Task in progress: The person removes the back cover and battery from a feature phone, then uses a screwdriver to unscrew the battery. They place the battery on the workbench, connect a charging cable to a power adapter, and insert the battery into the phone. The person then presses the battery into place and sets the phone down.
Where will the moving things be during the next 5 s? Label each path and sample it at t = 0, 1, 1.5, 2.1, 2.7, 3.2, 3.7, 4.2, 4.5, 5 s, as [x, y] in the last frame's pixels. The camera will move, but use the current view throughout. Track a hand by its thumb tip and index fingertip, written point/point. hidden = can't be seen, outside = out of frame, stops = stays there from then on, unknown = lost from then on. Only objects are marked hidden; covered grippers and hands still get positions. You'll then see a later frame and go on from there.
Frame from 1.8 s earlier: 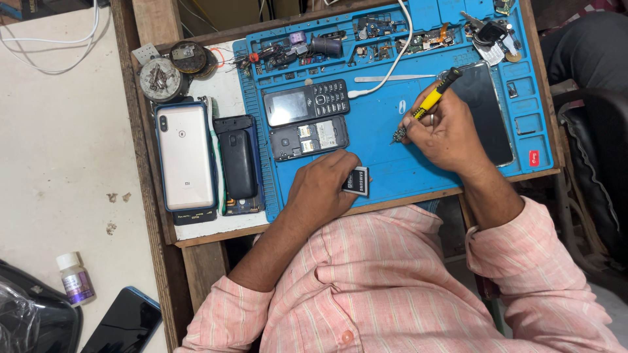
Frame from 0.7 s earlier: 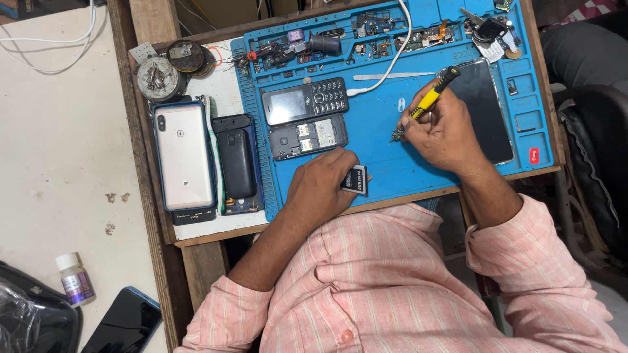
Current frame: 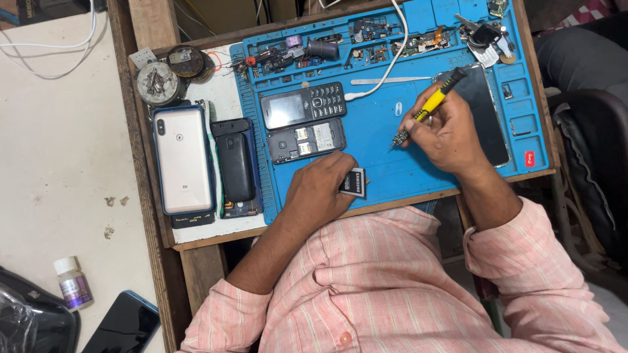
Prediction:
yellow and black screwdriver: [431, 105] [426, 114] [429, 117] [433, 168] [417, 163] [396, 157] [387, 131] [390, 137] [395, 142] [413, 173]
small black phone battery: [352, 182] [361, 189] [344, 168] [353, 169] [354, 171] [349, 171] [340, 161] [341, 166] [343, 166] [360, 171]
left hand: [357, 186]/[351, 171] [381, 198]/[366, 168] [361, 170]/[362, 156] [366, 175]/[369, 156] [366, 174]/[368, 161] [360, 174]/[358, 163] [349, 171]/[346, 159] [351, 174]/[347, 163] [353, 174]/[352, 164] [363, 179]/[365, 169]
right hand: [407, 121]/[415, 108] [408, 122]/[403, 120] [405, 123]/[402, 110] [401, 167]/[423, 147] [391, 167]/[408, 153] [373, 165]/[389, 151] [366, 135]/[374, 127] [371, 140]/[379, 131] [373, 149]/[383, 137] [387, 174]/[403, 168]

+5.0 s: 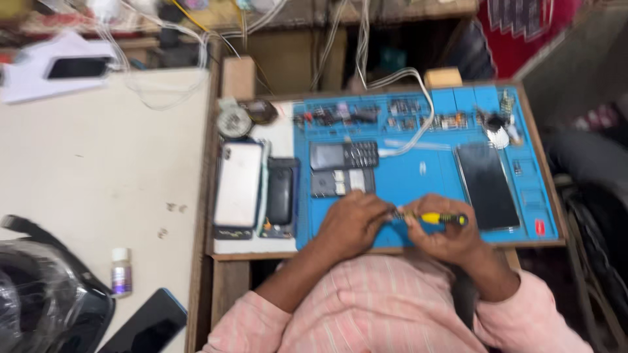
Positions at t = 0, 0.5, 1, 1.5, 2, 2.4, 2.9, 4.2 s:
yellow and black screwdriver: [430, 218] [442, 208] [437, 213] [435, 215] [433, 218] [433, 218] [429, 220] [435, 214]
right hand: [407, 218]/[421, 211] [416, 210]/[432, 199] [413, 215]/[427, 203] [410, 218]/[423, 206] [407, 218]/[422, 210] [406, 218]/[421, 209] [405, 218]/[420, 209] [410, 217]/[425, 205]

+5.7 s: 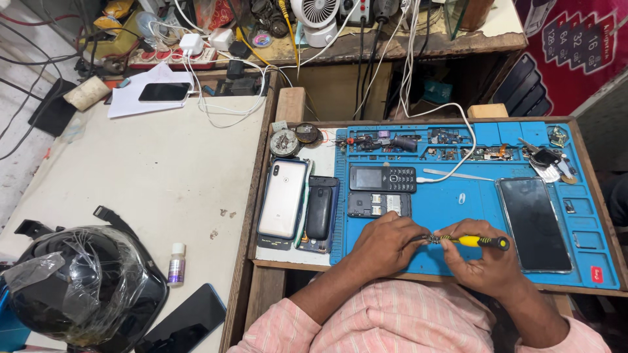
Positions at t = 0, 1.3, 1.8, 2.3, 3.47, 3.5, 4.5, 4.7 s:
right hand: [442, 243]/[456, 231] [434, 245]/[442, 234] [436, 246]/[439, 237] stops

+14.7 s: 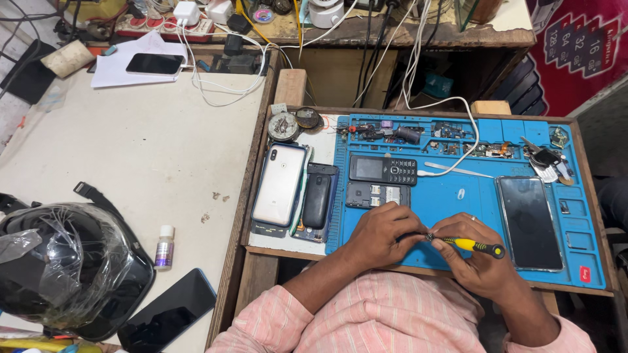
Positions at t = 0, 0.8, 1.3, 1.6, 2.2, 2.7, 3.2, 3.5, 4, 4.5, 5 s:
yellow and black screwdriver: [464, 243] [465, 240] [469, 234] [472, 230] [486, 230] [479, 233] [473, 233] [470, 235] stops
left hand: [424, 241]/[422, 233] [422, 237]/[422, 228] [419, 234]/[422, 225] [419, 234]/[423, 225] [421, 232]/[418, 228] [415, 235]/[403, 232] [414, 236]/[400, 227] [415, 237]/[402, 229] [416, 239]/[402, 230] [418, 236]/[404, 228] [414, 234]/[404, 224]
right hand: [434, 241]/[438, 237] [434, 238]/[437, 231] [436, 232]/[440, 225] [437, 230]/[442, 223] [461, 223]/[453, 217] [454, 223]/[450, 219] [448, 223]/[445, 221] [446, 225]/[443, 223] stops

